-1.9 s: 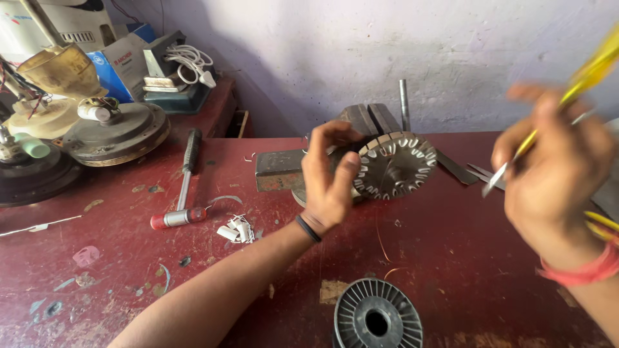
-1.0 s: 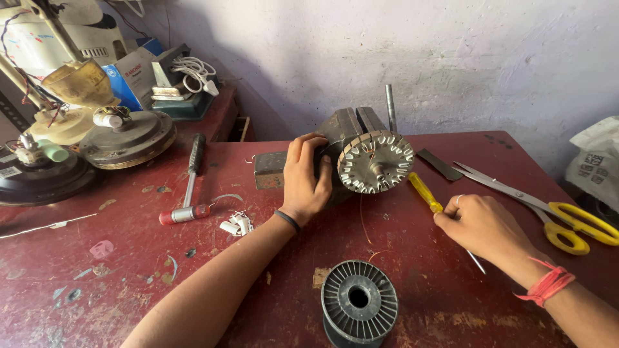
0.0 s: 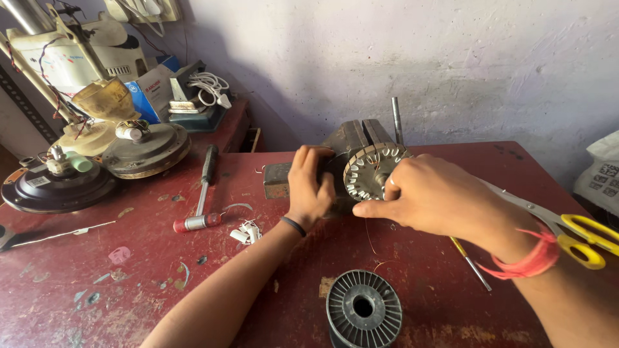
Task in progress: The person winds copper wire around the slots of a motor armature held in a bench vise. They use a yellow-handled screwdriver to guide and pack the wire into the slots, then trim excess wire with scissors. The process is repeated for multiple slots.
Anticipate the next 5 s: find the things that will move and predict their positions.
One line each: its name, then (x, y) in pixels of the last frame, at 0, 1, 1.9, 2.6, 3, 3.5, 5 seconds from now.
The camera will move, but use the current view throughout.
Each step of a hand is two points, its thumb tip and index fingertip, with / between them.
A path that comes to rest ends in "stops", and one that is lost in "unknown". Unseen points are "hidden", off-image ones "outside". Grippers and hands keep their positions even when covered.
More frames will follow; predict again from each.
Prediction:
thin copper wire: (368, 235) (383, 214) (377, 185) (361, 187) (366, 189) (369, 193) (390, 169)
left hand: (323, 174)/(326, 155) (362, 186)/(377, 165) (339, 161)/(370, 137) (343, 152)/(370, 127) (337, 152)/(361, 124) (337, 154)/(361, 127) (366, 165)/(362, 141)
right hand: (354, 211)/(401, 219) (381, 230)/(395, 237) (384, 143)/(385, 140) (365, 157)/(365, 146) (363, 158)/(369, 151) (369, 161)/(368, 152) (397, 170)/(402, 172)

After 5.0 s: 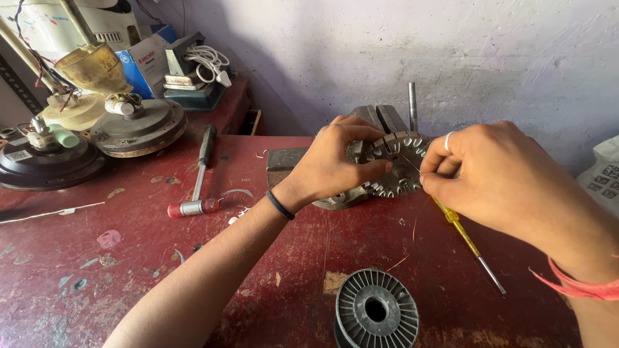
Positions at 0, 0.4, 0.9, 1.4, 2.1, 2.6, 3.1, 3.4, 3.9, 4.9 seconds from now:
thin copper wire: (420, 178) (426, 184) (430, 197) (411, 173) (416, 179) (418, 188) (410, 214) (401, 221) (392, 227) (393, 240)
left hand: (388, 171)/(382, 141) (384, 171)/(380, 140) (386, 169)/(385, 138) (391, 163)/(383, 140) (391, 162)/(384, 141) (392, 157)/(384, 142) (389, 156)/(383, 142) (390, 156)/(383, 140) (386, 156)/(382, 139) (387, 147)/(381, 131)
right hand: (429, 179)/(433, 182) (436, 188)/(443, 186) (445, 206)/(444, 202) (403, 184)/(427, 177) (427, 189)/(430, 189) (433, 197)/(443, 198) (413, 217)/(422, 221) (413, 262)/(434, 266) (389, 179)/(407, 187) (409, 272)/(413, 258)

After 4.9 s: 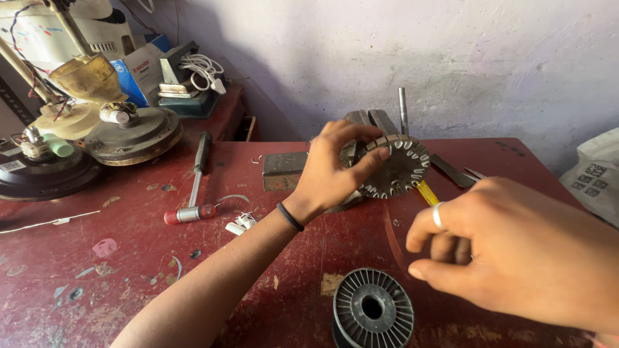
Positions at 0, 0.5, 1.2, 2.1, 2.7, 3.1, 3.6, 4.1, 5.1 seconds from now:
black wire spool: (372, 309) (372, 309) (373, 287) (379, 270) (370, 241) (378, 256) (383, 271) (378, 248) (355, 243)
thin copper wire: (394, 242) (394, 242) (394, 242) (413, 236) (371, 205) (382, 214) (399, 228) (417, 211) (430, 227)
left hand: (383, 153)/(376, 137) (303, 207)/(309, 208) (357, 335)/(382, 280) (369, 283)/(391, 234) (364, 266)/(366, 214) (366, 280)/(376, 219) (364, 289)/(391, 226) (367, 272)/(374, 212) (300, 258)/(324, 219)
right hand: (409, 274)/(412, 260) (422, 239)/(415, 229) (398, 291)/(380, 272) (421, 265)/(407, 253) (405, 269)/(399, 221) (407, 264)/(399, 229) (406, 264)/(398, 243) (440, 258)/(426, 248) (542, 284)/(538, 303)

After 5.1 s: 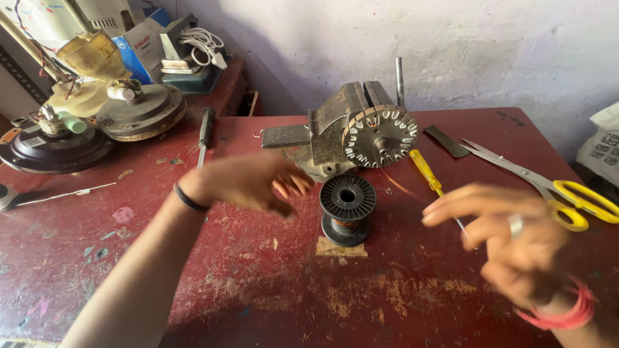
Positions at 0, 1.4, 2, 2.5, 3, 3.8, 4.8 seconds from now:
thin copper wire: (401, 189) (385, 156) (446, 196) (432, 195) (420, 192) (415, 178) (390, 118)
left hand: (295, 220)/(317, 187) (371, 120)/(380, 88) (355, 166)/(385, 140) (357, 140)/(388, 110) (341, 113)/(377, 97) (342, 115)/(368, 101) (347, 124)/(372, 109)
right hand: (481, 229)/(485, 248) (394, 155)/(392, 159) (392, 147)/(386, 144) (395, 107)/(396, 101) (375, 130)/(376, 118) (370, 131)/(368, 120) (389, 116)/(393, 118)

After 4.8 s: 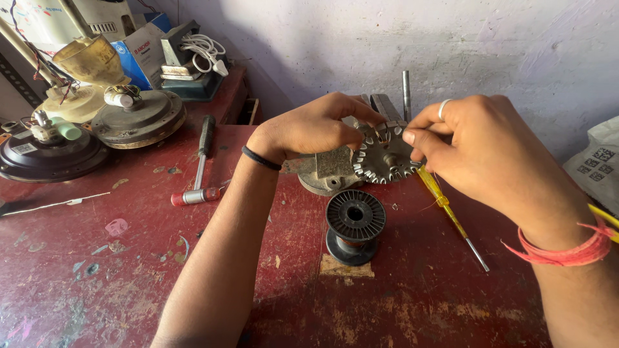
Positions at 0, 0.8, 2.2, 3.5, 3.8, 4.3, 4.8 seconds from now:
thin copper wire: (404, 137) (404, 166) (381, 147) (429, 209) (439, 217) (442, 227) (437, 219)
left hand: (359, 142)/(385, 126) (359, 144)/(389, 124) (354, 129)/(384, 109) (356, 138)/(385, 119) (355, 141)/(384, 125) (354, 142)/(378, 128) (353, 141)/(376, 131)
right hand: (406, 137)/(409, 138) (421, 170)/(419, 172) (380, 149)/(382, 139) (401, 148)/(402, 141) (414, 167)/(414, 171) (418, 182)/(423, 190) (392, 162)/(399, 163)

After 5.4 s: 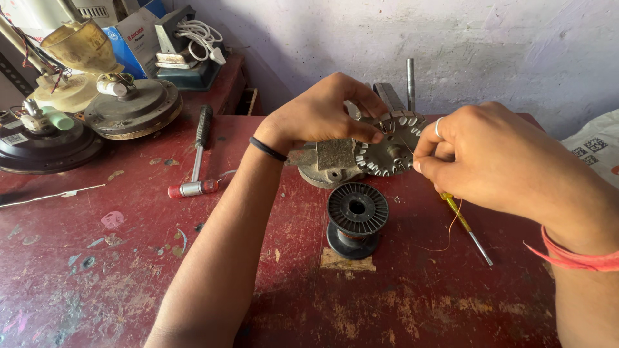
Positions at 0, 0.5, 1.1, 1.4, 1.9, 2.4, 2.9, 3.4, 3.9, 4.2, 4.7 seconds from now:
thin copper wire: (452, 222) (444, 223) (451, 230) (453, 228) (452, 226) (409, 185) (416, 183) (404, 163) (394, 172) (381, 247) (393, 152)
right hand: (428, 168)/(427, 165) (425, 162)/(421, 159) (430, 171)/(426, 170) (437, 173)/(427, 176) (447, 176)/(434, 181) (414, 211)/(431, 206) (403, 149)/(412, 157) (413, 165)/(414, 170) (391, 220)/(405, 227) (395, 266)/(407, 270) (385, 153)/(396, 154)

